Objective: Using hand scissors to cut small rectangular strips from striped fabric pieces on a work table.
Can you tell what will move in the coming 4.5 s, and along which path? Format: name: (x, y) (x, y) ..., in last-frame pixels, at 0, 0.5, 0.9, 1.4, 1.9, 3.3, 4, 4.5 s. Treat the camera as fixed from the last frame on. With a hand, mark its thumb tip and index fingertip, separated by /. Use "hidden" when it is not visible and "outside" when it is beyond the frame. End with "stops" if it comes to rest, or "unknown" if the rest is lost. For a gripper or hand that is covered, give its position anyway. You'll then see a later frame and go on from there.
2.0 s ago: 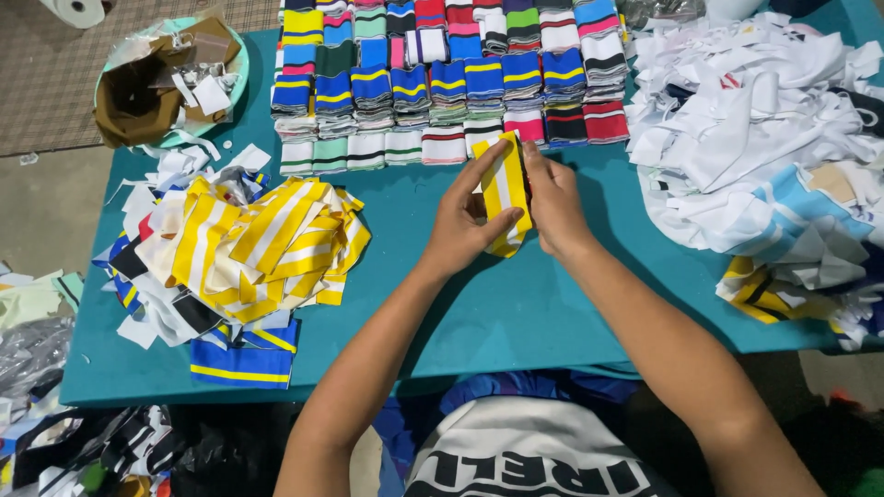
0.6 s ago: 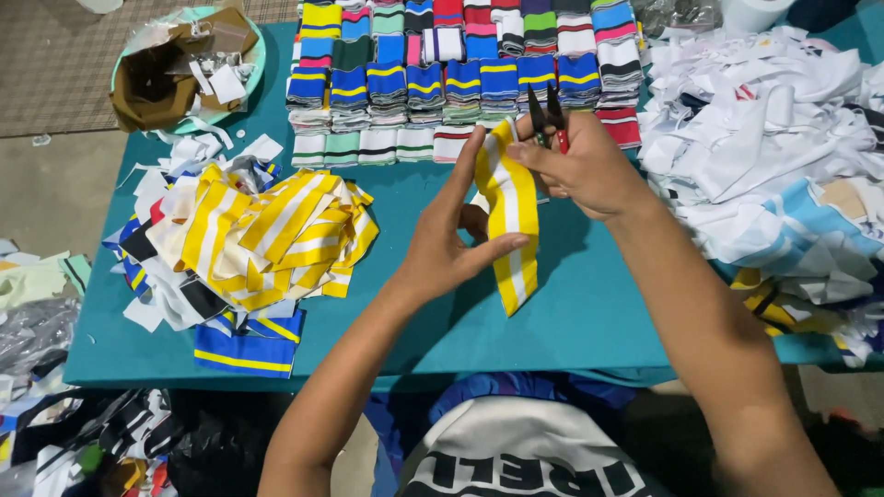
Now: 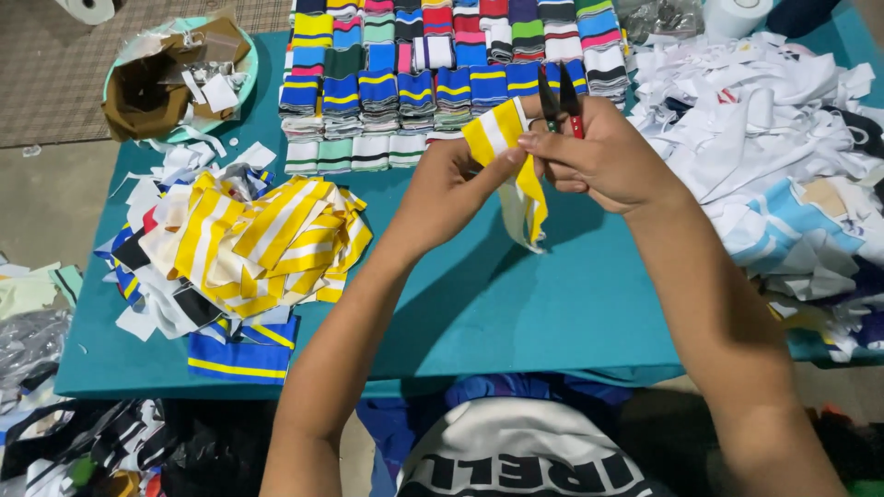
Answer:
yellow and white striped fabric strip: (508, 159) (484, 187) (478, 195) (473, 186) (486, 188) (494, 188) stops
red-handled thread snips: (564, 108) (537, 145) (589, 122) (515, 170) (507, 189) hidden hidden hidden
thin white fabric trimming: (521, 113) (515, 189) (563, 165) stops
left hand: (519, 154)/(499, 187) (482, 165)/(464, 130) (463, 157)/(475, 123) (473, 167)/(465, 114) (496, 181)/(476, 122) (511, 191)/(486, 127) (515, 194)/(492, 128) (518, 195)/(495, 130)
right hand: (517, 141)/(503, 122) (506, 166)/(508, 158) (553, 136)/(556, 126) (525, 151)/(501, 176) (504, 163)/(484, 168) (509, 165)/(495, 160) (510, 160)/(502, 151) (511, 154)/(503, 149)

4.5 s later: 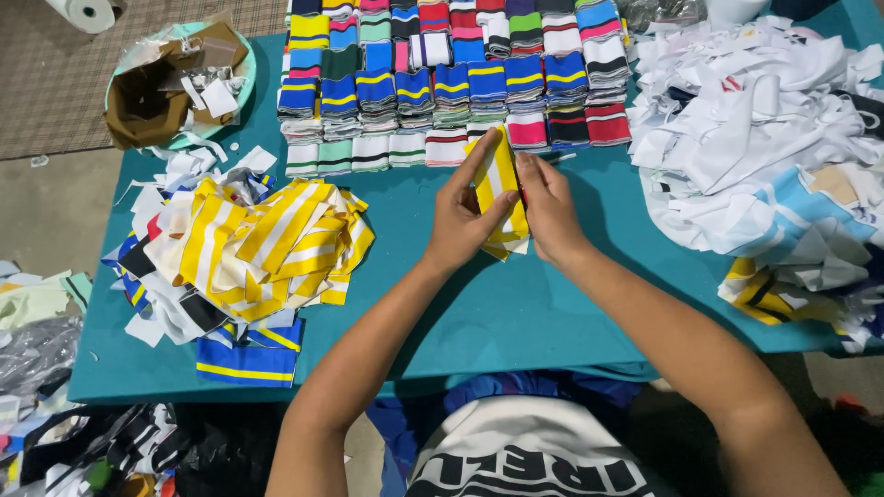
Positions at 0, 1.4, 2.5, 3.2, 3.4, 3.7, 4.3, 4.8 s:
yellow and white striped fabric strip: (499, 186) (487, 181) (509, 209) (501, 201) (496, 198) (503, 200) (503, 198) (492, 183)
red-handled thread snips: hidden (521, 203) (542, 172) (529, 165) (533, 159) (533, 163) (547, 157) (573, 118)
thin white fabric trimming: hidden hidden hidden hidden hidden hidden (529, 187) (537, 140)
left hand: (519, 194)/(494, 129) (503, 182)/(475, 117) (484, 171)/(507, 166) (500, 175)/(497, 192) (493, 170)/(494, 178) (500, 172)/(498, 176) (500, 176)/(500, 176) (474, 152)/(476, 154)
right hand: (511, 153)/(502, 147) (504, 168)/(493, 201) (519, 196)/(511, 187) (503, 186)/(506, 177) (504, 178)/(505, 159) (508, 184)/(509, 169) (516, 166)/(517, 163) (535, 139)/(541, 117)

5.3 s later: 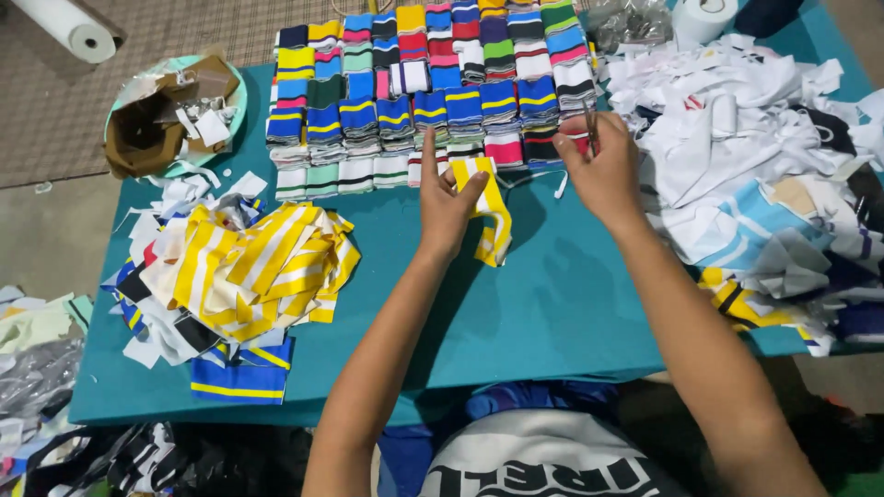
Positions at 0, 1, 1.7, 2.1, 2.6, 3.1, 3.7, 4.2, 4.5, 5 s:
yellow and white striped fabric strip: (486, 204) (489, 211) (493, 212) (497, 212) (495, 209) (495, 209) (500, 209) (497, 208) (504, 212) (506, 212)
red-handled thread snips: (591, 134) (510, 197) (518, 209) (522, 212) (526, 213) (527, 213) (530, 211) (530, 213) (535, 212) (537, 212)
left hand: (480, 176)/(433, 138) (494, 195)/(476, 144) (503, 199)/(481, 146) (509, 206)/(487, 151) (506, 202)/(479, 147) (506, 202)/(479, 148) (514, 211)/(489, 151) (511, 206)/(485, 147) (521, 217)/(500, 154) (523, 218)/(503, 155)
right hand: (560, 141)/(565, 130) (513, 193)/(497, 184) (514, 183)/(495, 187) (516, 182)/(499, 192) (523, 184)/(506, 200) (520, 181)/(511, 189) (520, 178)/(510, 186) (523, 182)/(509, 195) (526, 178)/(513, 189) (530, 177)/(516, 188)

